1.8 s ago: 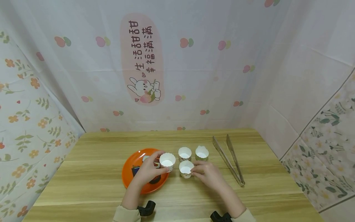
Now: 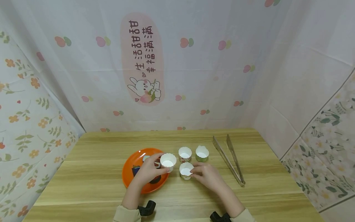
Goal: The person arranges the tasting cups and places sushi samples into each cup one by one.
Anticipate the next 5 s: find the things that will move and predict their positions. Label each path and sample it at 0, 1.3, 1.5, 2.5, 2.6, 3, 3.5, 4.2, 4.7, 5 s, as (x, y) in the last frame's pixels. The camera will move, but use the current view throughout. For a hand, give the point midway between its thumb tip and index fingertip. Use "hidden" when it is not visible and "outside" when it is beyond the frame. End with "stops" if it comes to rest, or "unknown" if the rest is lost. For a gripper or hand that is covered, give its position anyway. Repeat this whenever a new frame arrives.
pink floral paper cup: hidden hidden hidden hidden hidden hidden (172, 163) (174, 161) (176, 159) (179, 157)
right hand: (193, 176) (186, 167) (184, 167) (179, 167) (179, 167) (179, 168) (180, 169) (181, 167) (184, 165) (187, 164)

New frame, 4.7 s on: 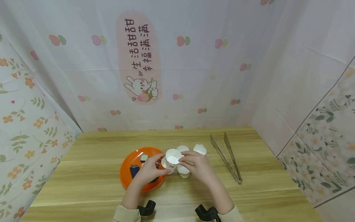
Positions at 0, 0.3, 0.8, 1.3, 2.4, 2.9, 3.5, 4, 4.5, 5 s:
pink floral paper cup: (174, 158) (177, 156) (181, 155) (187, 155) (199, 161) (200, 164) (201, 166) stops
right hand: (182, 164) (185, 162) (189, 161) (194, 161) (206, 166) (208, 168) stops

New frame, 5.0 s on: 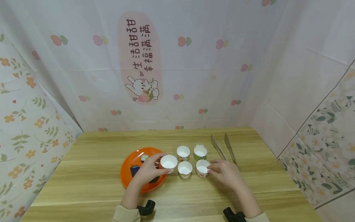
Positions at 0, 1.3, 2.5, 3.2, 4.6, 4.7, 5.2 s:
white paper cup: (169, 163) (169, 163) (170, 164) (171, 164) (175, 164) (176, 165) (181, 169)
left hand: (171, 163) (171, 163) (172, 163) (173, 164) (170, 163) (167, 162) (158, 160)
right hand: (210, 171) (189, 165) (178, 168) (180, 169) (183, 169) (184, 169) (189, 175)

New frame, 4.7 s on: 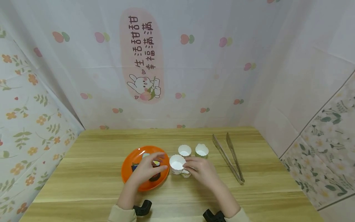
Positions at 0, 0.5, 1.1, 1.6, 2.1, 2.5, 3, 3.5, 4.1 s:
white paper cup: (177, 164) (182, 169) (187, 177) (190, 180) (190, 184) stops
left hand: (168, 161) (159, 159) (143, 156) (124, 158) (117, 165) (121, 166) (125, 167) (126, 169) (126, 171)
right hand: (186, 169) (191, 174) (195, 183) (198, 186) stops

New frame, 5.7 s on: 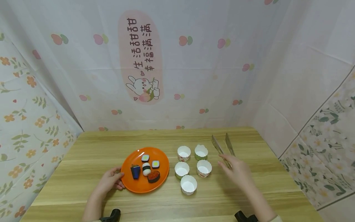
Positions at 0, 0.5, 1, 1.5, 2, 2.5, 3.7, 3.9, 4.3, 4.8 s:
metal tongs: (229, 158) (229, 158) (230, 159) (229, 159) (229, 159) (229, 159) (226, 152) (224, 151) (218, 150) (212, 153)
right hand: (221, 160) (231, 155) (234, 155) (233, 156) (231, 158) (231, 158) (230, 152) (228, 151) (223, 151) (217, 154)

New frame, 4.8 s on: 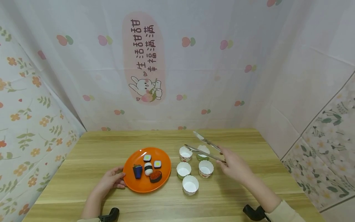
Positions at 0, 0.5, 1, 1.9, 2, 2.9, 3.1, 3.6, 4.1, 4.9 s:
metal tongs: (214, 153) (202, 159) (195, 165) (185, 170) (185, 170) (178, 173) stops
right hand: (219, 154) (208, 161) (200, 166) (190, 171) (189, 172) (183, 175) stops

